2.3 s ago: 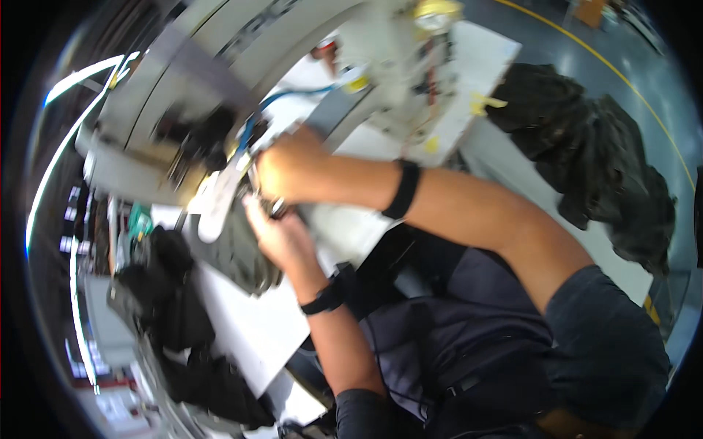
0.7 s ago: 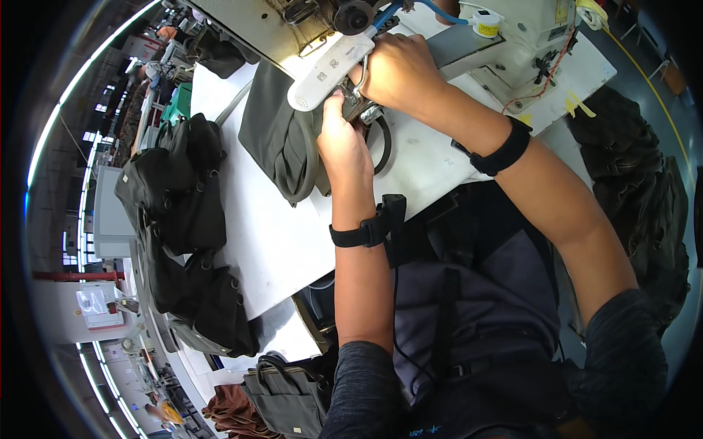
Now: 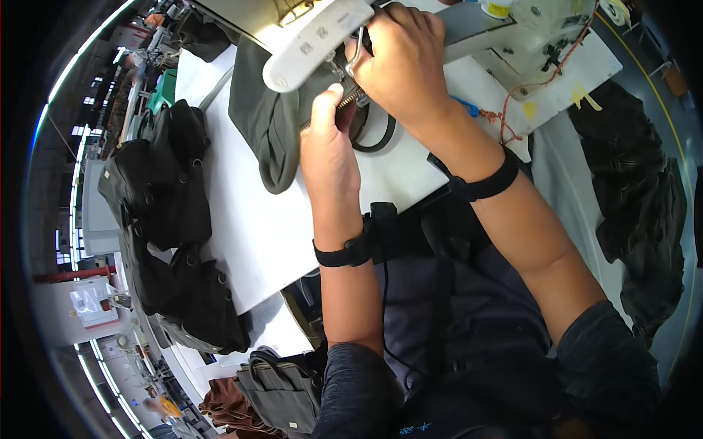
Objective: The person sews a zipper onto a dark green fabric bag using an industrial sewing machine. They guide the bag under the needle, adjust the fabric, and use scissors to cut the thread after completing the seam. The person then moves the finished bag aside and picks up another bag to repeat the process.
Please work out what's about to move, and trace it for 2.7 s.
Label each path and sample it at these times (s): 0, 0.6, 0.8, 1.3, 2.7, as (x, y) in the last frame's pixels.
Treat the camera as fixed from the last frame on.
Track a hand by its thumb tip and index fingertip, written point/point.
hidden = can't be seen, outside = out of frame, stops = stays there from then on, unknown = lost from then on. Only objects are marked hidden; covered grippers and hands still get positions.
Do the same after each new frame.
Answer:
dark green fabric bag with zipper and handles: (282, 110) (284, 108) (287, 107) (298, 111) (276, 102)
left hand: (333, 89)/(342, 85) (339, 99)/(345, 94) (340, 97)/(352, 99) (367, 160)/(369, 173) (353, 124)/(331, 101)

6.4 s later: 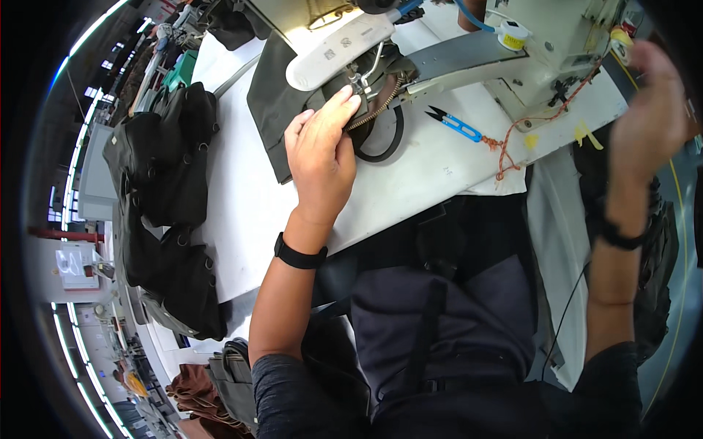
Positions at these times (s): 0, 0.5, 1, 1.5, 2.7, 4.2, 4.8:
dark green fabric bag with zipper and handles: (297, 105) (297, 101) (296, 99) (289, 108) (285, 110) (288, 97) (286, 96)
left hand: (340, 129)/(360, 99) (340, 132)/(364, 101) (341, 131)/(362, 98) (344, 132)/(358, 104) (356, 119)/(364, 105) (357, 116)/(362, 101) (356, 111)/(361, 99)

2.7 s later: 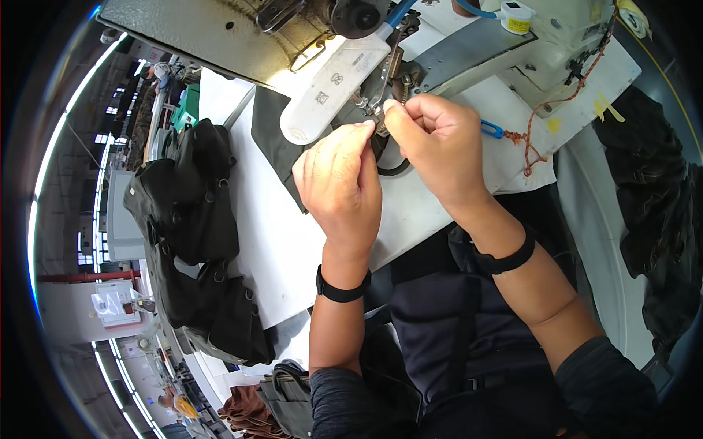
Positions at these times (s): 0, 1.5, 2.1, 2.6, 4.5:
dark green fabric bag with zipper and handles: (290, 150) (290, 136) (288, 135) (286, 137) (291, 127)
right hand: (388, 106)/(400, 134) (377, 93)/(375, 107) (376, 94)/(374, 107) (372, 89)/(374, 101) unknown

